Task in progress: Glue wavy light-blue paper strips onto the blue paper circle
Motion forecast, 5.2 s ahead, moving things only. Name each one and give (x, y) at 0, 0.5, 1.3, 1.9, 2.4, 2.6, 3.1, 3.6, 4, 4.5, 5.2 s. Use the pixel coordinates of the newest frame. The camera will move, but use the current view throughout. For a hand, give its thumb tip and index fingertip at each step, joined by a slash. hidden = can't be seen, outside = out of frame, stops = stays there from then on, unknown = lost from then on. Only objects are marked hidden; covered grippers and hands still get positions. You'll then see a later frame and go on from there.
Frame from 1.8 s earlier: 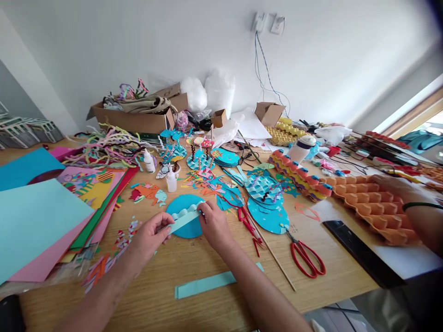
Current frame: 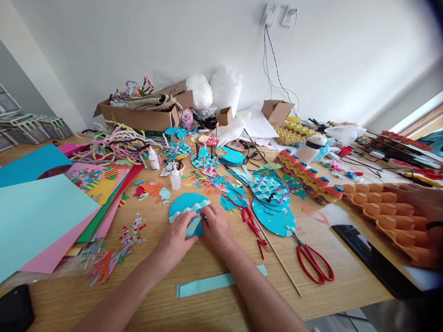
left hand: (193, 236)/(198, 219) (185, 232)/(191, 230) (170, 227)/(178, 228) (174, 226)/(180, 230) (171, 229)/(178, 233) stops
right hand: (206, 218)/(199, 219) (210, 216)/(203, 215) (211, 218)/(201, 214) (210, 225)/(206, 223) (195, 234)/(187, 223) (193, 236)/(183, 224) (192, 240)/(182, 224) (193, 240)/(183, 224) (194, 239)/(185, 223) (194, 239)/(186, 222) (195, 238)/(188, 221)

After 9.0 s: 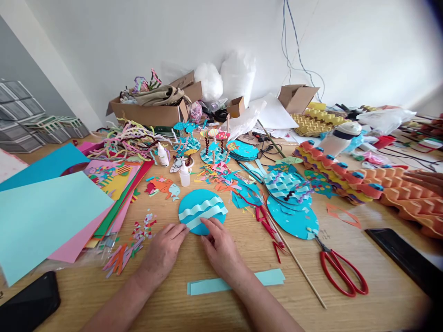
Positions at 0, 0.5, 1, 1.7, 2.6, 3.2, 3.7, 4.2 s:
light-blue paper strip: (204, 217) (204, 216) (210, 211) (212, 217) (210, 210) stops
wooden skewer: (294, 258) (294, 258) (294, 258) (294, 258) (294, 244) (235, 231) (224, 236) (224, 240)
left hand: (181, 235)/(192, 230) (188, 219)/(200, 212) (203, 219)/(211, 203) (201, 221)/(210, 218) (202, 221)/(205, 219) (200, 221)/(205, 217) stops
right hand: (205, 238)/(197, 220) (210, 235)/(199, 228) (224, 222)/(215, 208) (229, 228)/(219, 221) (304, 254)/(302, 262) (246, 249)/(233, 234) (235, 251)/(222, 236) (236, 257)/(222, 243)

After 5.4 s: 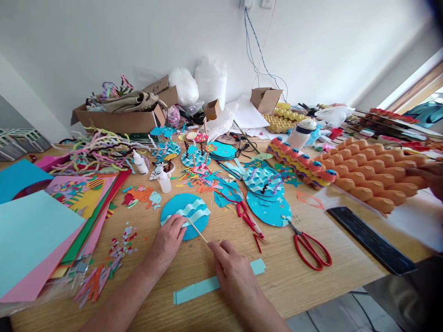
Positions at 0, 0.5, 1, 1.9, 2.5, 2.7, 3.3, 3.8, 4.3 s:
left hand: (183, 224)/(189, 223) (184, 224)/(190, 223) (184, 225)/(191, 223) (185, 226)/(189, 222) (173, 228)/(179, 226) (168, 235)/(176, 237) (162, 242)/(175, 236) stops

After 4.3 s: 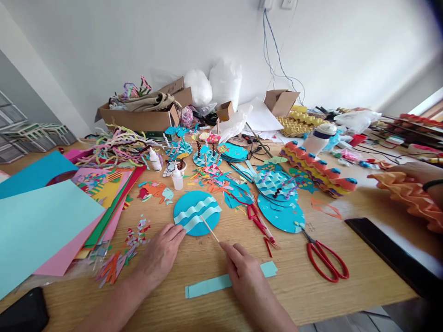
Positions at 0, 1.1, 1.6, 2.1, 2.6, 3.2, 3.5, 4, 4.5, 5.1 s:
light-blue paper strip: (200, 217) (201, 218) (200, 217) (200, 217) (200, 217) (200, 218) (199, 219) (196, 218) (184, 213) (178, 219)
wooden skewer: (221, 243) (235, 240) (222, 256) (228, 254) (216, 252) (234, 255) (279, 239) (268, 223) (276, 233) (287, 246)
translucent glue bottle: (178, 179) (178, 179) (178, 179) (178, 179) (178, 179) (178, 179) (178, 179) (178, 179) (178, 180) (193, 191)
left hand: (176, 238)/(188, 233) (179, 238)/(190, 233) (176, 237)/(189, 231) (178, 237)/(190, 232) (176, 236)/(188, 234) (173, 239)/(188, 233) (176, 230)/(186, 224) (177, 225)/(185, 222) (166, 233)/(180, 227) (170, 226)/(177, 213)
right hand: (232, 258)/(216, 245) (247, 253)/(232, 242) (237, 269)/(220, 260) (240, 266)/(224, 257) (227, 265)/(211, 256) (248, 268)/(232, 257) (288, 251)/(279, 241) (261, 222)/(254, 218) (183, 190)/(182, 179) (191, 203)/(196, 200)

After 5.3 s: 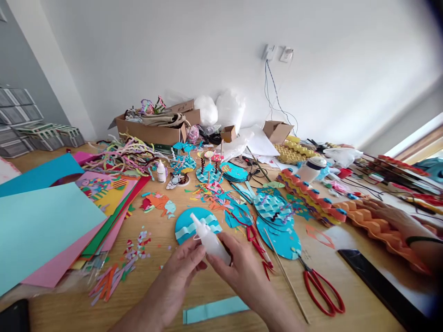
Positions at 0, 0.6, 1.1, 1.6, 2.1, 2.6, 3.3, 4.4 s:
translucent glue bottle: (213, 244) (236, 267) (234, 257) (247, 250) (236, 245) (232, 251) stops
left hand: (204, 247)/(211, 236) (226, 257)/(232, 258) (182, 259)/(193, 257) (202, 268)/(213, 258) (204, 260)/(214, 254) stops
right hand: (209, 255)/(212, 251) (229, 273)/(234, 257) (228, 265)/(233, 252) (241, 253)/(243, 243) (230, 249)/(234, 237) (232, 261)/(230, 248) (231, 259)/(224, 243) (231, 263)/(227, 245)

